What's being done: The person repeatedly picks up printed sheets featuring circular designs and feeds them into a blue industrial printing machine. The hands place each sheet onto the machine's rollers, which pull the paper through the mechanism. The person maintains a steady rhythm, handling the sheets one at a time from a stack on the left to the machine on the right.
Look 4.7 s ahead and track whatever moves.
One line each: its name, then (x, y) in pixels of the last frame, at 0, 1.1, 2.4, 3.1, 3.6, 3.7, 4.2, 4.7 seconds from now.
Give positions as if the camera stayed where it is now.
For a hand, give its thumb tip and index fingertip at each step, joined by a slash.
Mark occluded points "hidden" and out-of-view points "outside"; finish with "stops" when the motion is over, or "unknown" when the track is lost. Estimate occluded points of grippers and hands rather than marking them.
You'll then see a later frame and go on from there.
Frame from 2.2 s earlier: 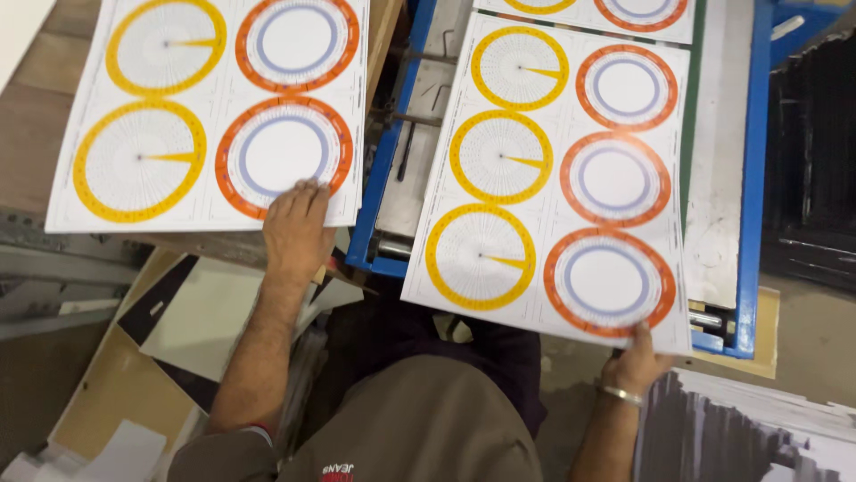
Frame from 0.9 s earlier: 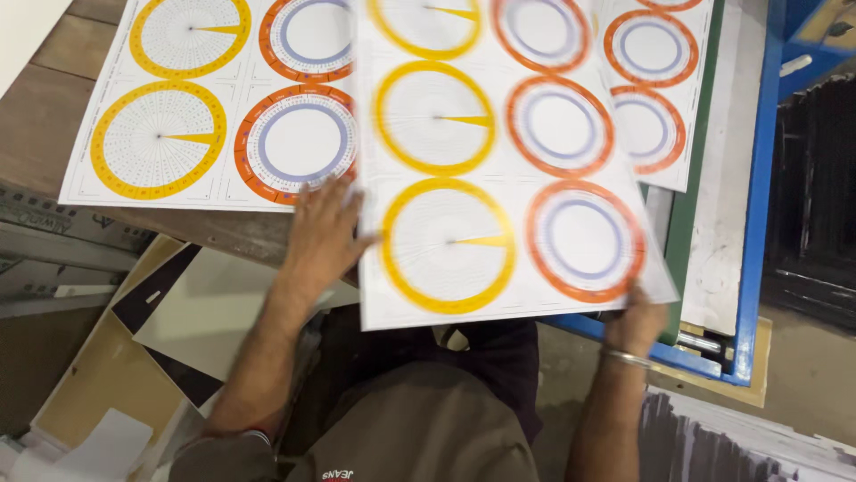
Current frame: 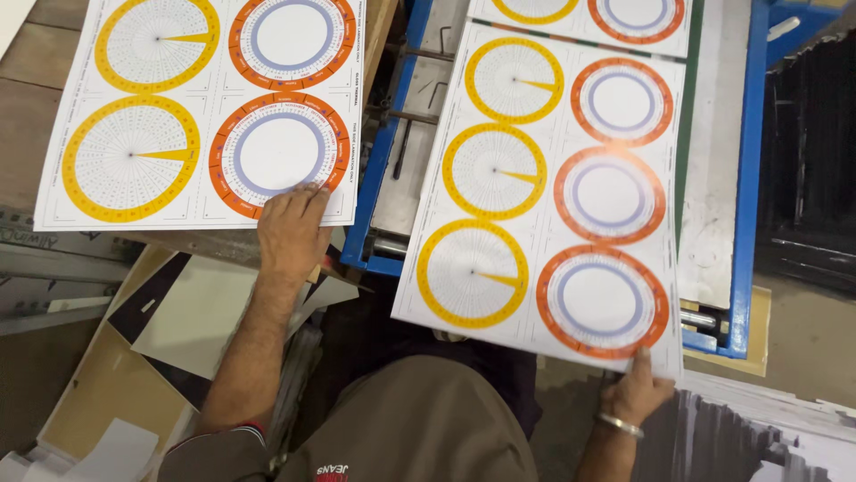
printed sheet with circular dials: (552, 182) (555, 45) (555, 45) hidden hidden hidden hidden hidden
printed sheet with circular dials: (221, 56) (329, 82) (554, 172) (549, 67) stops
printed sheet with circular dials: hidden (112, 101) (112, 101) (227, 62) (429, 87) (487, 102) (575, 157) (553, 164)
left hand: (325, 216)/(324, 190) (460, 300)/(454, 248) (331, 214)/(328, 193) (313, 201)/(316, 177) (402, 260)/(388, 212) (365, 240)/(339, 192) (333, 211)/(328, 178) (328, 219)/(326, 194)
right hand: (642, 347)/(652, 338) (481, 257)/(483, 231) (648, 326)/(653, 318) (545, 259)/(535, 245) (567, 251)/(571, 237) (620, 255)/(632, 239) (652, 314)/(665, 306) (634, 319)/(644, 307)

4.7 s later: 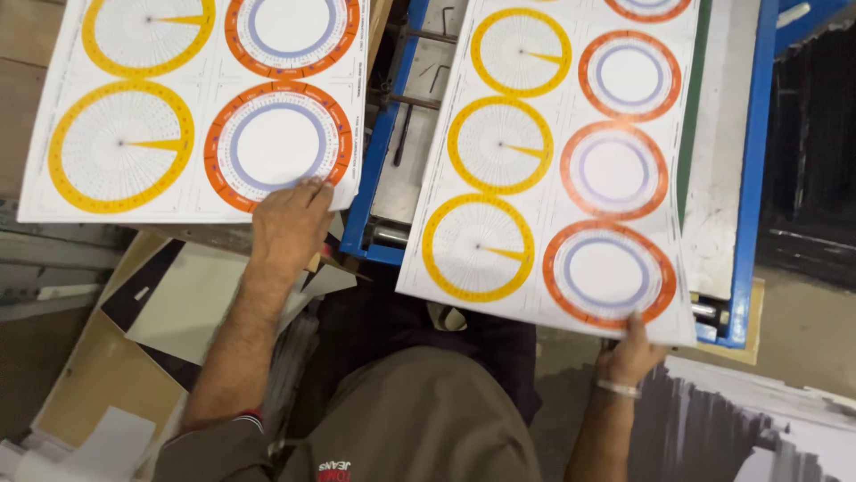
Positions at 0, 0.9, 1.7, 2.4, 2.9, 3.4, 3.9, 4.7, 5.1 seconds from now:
printed sheet with circular dials: (556, 158) outside outside outside hidden hidden hidden hidden hidden
printed sheet with circular dials: (217, 47) (242, 56) (558, 118) (576, 146) (565, 61) (565, 61) (565, 61) (565, 61) hidden
printed sheet with circular dials: hidden (208, 49) (208, 49) (208, 49) (204, 39) (358, 60) (569, 112) (567, 159) (576, 100)
left hand: (329, 210)/(327, 184) (334, 191)/(343, 165) (321, 195)/(327, 168) (315, 204)/(319, 167) (292, 200)/(298, 165) (450, 278)/(451, 226) (325, 188)/(319, 155) (328, 191)/(323, 171) (341, 202)/(317, 158)
right hand: (631, 314)/(641, 302) (483, 249)/(472, 227) (661, 270)/(687, 254) (638, 310)/(651, 292) (561, 268)/(553, 259) (497, 253)/(499, 232) (664, 265)/(682, 254) (648, 322)/(662, 307) (630, 244)/(625, 241)

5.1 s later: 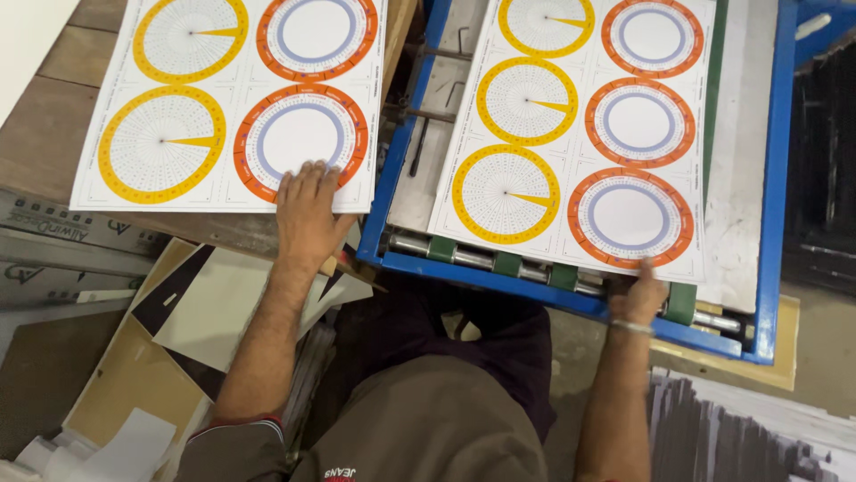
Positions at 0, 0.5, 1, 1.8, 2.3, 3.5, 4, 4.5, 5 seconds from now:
printed sheet with circular dials: (582, 112) (565, 30) (565, 30) (565, 30) (565, 30) hidden hidden hidden hidden
printed sheet with circular dials: (249, 54) (261, 56) (458, 95) (564, 184) (581, 117) (576, 14) (576, 14) hidden hidden
printed sheet with circular dials: hidden (213, 62) (213, 62) (213, 62) (213, 62) (533, 98) (552, 179) (577, 128) (545, 42)
printed sheet with circular dials: hidden hidden hidden hidden hidden (224, 60) (224, 60) (224, 60) (203, 61)
left hand: (356, 210)/(335, 169) (340, 181)/(344, 153) (391, 234)/(375, 192) (338, 203)/(341, 180) (342, 207)/(334, 173) (352, 205)/(336, 161) (340, 202)/(344, 178) (346, 209)/(349, 179) (284, 171)/(287, 142)
right hand: (644, 256)/(639, 253) (522, 255)/(511, 238) (618, 253)/(622, 236) (657, 359)/(671, 344) (650, 262)/(646, 258) (663, 263)/(679, 249) (654, 359)/(669, 348) (653, 275)/(652, 273) (552, 247)/(542, 236)

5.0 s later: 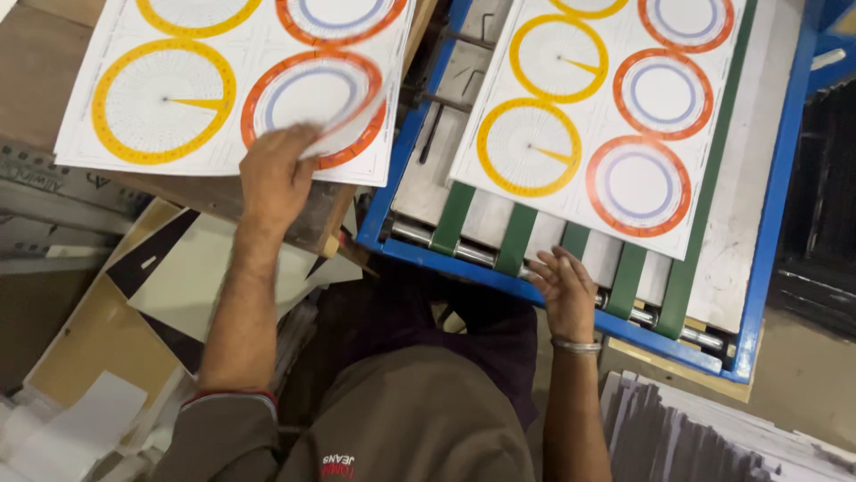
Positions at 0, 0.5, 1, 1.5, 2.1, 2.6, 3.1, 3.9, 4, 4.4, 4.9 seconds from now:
printed sheet with circular dials: (257, 37) (448, 59) (619, 153) (596, 176) (592, 68) (592, 68) (592, 68) (592, 68) hidden hidden hidden
printed sheet with circular dials: hidden (269, 40) (269, 40) (269, 40) (253, 46) (395, 55) (610, 122) (606, 148) (616, 140) (708, 61) (708, 61)
printed sheet with circular dials: hidden hidden hidden hidden hidden (280, 15) (280, 15) (280, 15) (280, 15) (280, 15) (355, 33)
left hand: (309, 157)/(316, 128) (452, 268)/(450, 214) (351, 186)/(362, 154) (354, 186)/(364, 158) (314, 161)/(323, 130) (478, 283)/(482, 231) (364, 178)/(357, 139) (358, 183)/(362, 157) (360, 182)/(363, 157) (366, 195)/(361, 151) (424, 227)/(438, 191)
right hand: (565, 260)/(554, 247) (548, 258)/(559, 246) (672, 315)/(687, 313) (641, 357)/(659, 347) (585, 278)/(574, 268) (511, 240)/(501, 226) (681, 290)/(699, 279) (652, 328)/(668, 316) (659, 304)/(665, 296) (595, 294)/(589, 283) (504, 268)/(494, 243)

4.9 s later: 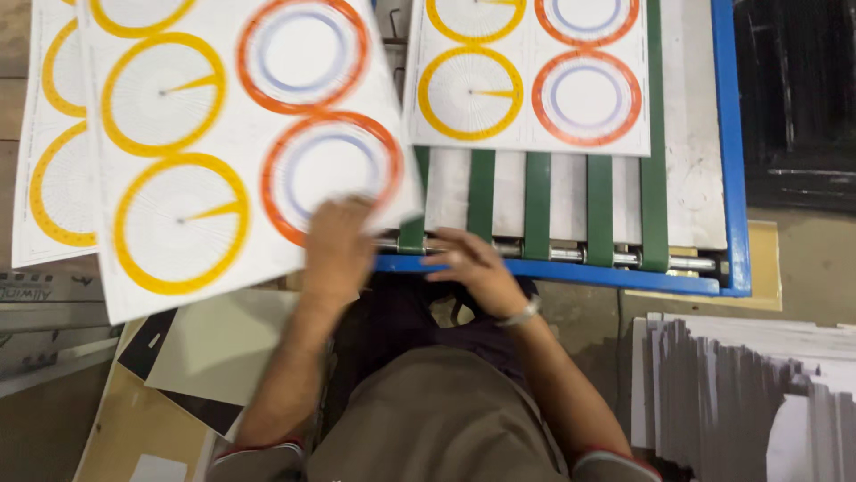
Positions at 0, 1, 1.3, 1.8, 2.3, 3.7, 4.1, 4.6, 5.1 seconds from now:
printed sheet with circular dials: (234, 80) (523, 148) (517, 135) (535, 75) (535, 75) hidden hidden hidden hidden
printed sheet with circular dials: (56, 134) (56, 134) (56, 134) (171, 88) (250, 96) (481, 103) (445, 52) stops
printed sheet with circular dials: hidden hidden hidden hidden (95, 178) (95, 178) (147, 131) (217, 121) (444, 82)
left hand: (366, 243)/(369, 205) (296, 211)/(283, 179) (291, 210)/(285, 190) (288, 223)/(280, 188) (353, 230)/(352, 191) (294, 206)/(287, 173) (285, 210)/(280, 173) (413, 256)/(404, 211) (316, 211)/(286, 168)
right hand: (456, 260)/(443, 238) (629, 300)/(642, 285) (625, 288)/(637, 271) (547, 237)/(538, 230) (444, 256)/(432, 230) (628, 259)/(641, 249) (572, 235)/(560, 230) (424, 255)/(417, 227) (620, 219)/(636, 197)

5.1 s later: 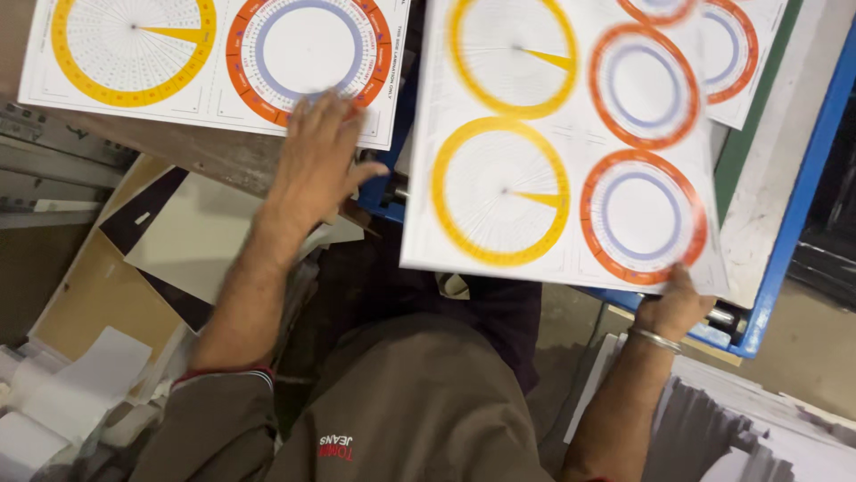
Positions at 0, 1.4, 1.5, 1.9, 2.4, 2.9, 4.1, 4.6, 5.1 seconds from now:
printed sheet with circular dials: (583, 74) (654, 29) (654, 29) (654, 29) hidden hidden hidden hidden hidden
printed sheet with circular dials: (221, 33) outside outside (397, 24) (621, 82) (596, 156) (639, 58) (639, 58) hidden
printed sheet with circular dials: hidden hidden (225, 4) (225, 4) (225, 4) (225, 4) (334, 48) (536, 71) (600, 156)
left hand: (380, 167)/(362, 110) (301, 124)/(312, 90) (293, 112)/(304, 75) (478, 265)/(485, 204) (355, 137)/(348, 96) (346, 141)/(355, 115) (438, 196)/(453, 161) (384, 169)/(365, 112) (354, 128)/(360, 100)
right hand: (677, 263)/(700, 246) (587, 258)/(577, 247) (578, 248)/(567, 235) (519, 222)/(519, 200) (679, 267)/(704, 252) (643, 343)/(660, 331) (520, 238)/(508, 214) (662, 250)/(679, 230) (650, 339)/(665, 327)

